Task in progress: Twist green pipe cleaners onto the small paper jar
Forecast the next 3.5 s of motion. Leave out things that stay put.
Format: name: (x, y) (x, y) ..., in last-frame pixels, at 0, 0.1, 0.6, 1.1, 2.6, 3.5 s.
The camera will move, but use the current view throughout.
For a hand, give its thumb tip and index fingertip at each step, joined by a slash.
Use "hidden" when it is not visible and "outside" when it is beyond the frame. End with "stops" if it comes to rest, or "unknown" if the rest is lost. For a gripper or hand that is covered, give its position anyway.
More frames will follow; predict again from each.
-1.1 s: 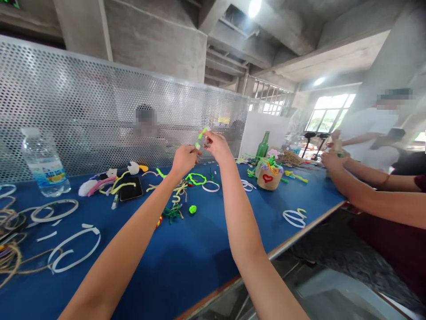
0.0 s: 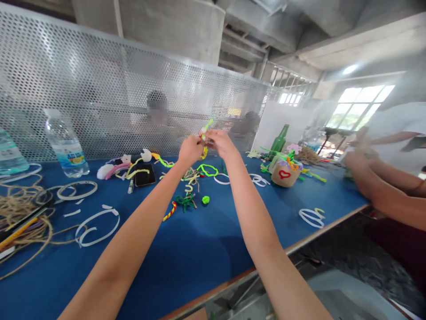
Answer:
twisted light green pipe cleaner: (203, 140) (203, 140) (204, 139) (198, 157) (207, 168) (215, 165)
left hand: (201, 143)/(205, 150) (200, 145)/(206, 151) (202, 146)/(206, 154) (194, 135)/(194, 142) (187, 131)/(187, 133) (188, 131)/(190, 134)
right hand: (202, 131)/(207, 136) (199, 131)/(205, 136) (214, 119)/(210, 127) (198, 127)/(200, 132) (196, 137)/(192, 142) (197, 135)/(193, 139)

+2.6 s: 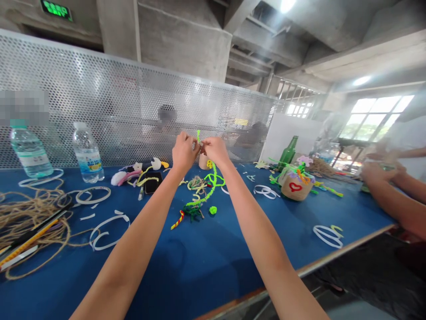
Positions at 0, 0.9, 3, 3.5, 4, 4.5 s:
twisted light green pipe cleaner: (215, 178) (223, 175) (230, 170) (228, 169) (235, 178) (242, 166)
right hand: (205, 147)/(201, 152) (206, 146)/(202, 149) (212, 143)/(210, 145) (211, 145)/(205, 143) (209, 152)/(209, 155) (235, 166)/(234, 168)

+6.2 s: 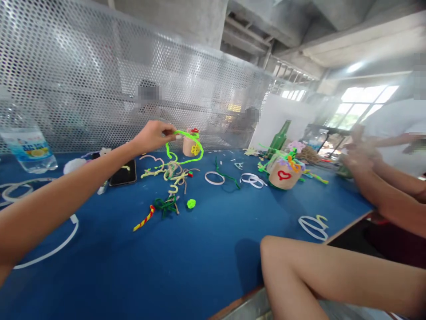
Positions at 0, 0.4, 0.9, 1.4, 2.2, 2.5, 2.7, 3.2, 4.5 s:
long bright green pipe cleaner: (198, 145) (208, 140) (195, 137) (194, 144) (169, 142) (173, 129) (159, 118) (157, 125) (107, 154)
left hand: (180, 137)/(178, 137) (190, 127)/(187, 130) (163, 130)/(164, 136) (148, 142)/(154, 146) (133, 122)/(132, 125) (125, 95)/(130, 94) (110, 78)/(115, 81) (108, 89)/(103, 80) (105, 93)/(107, 77)

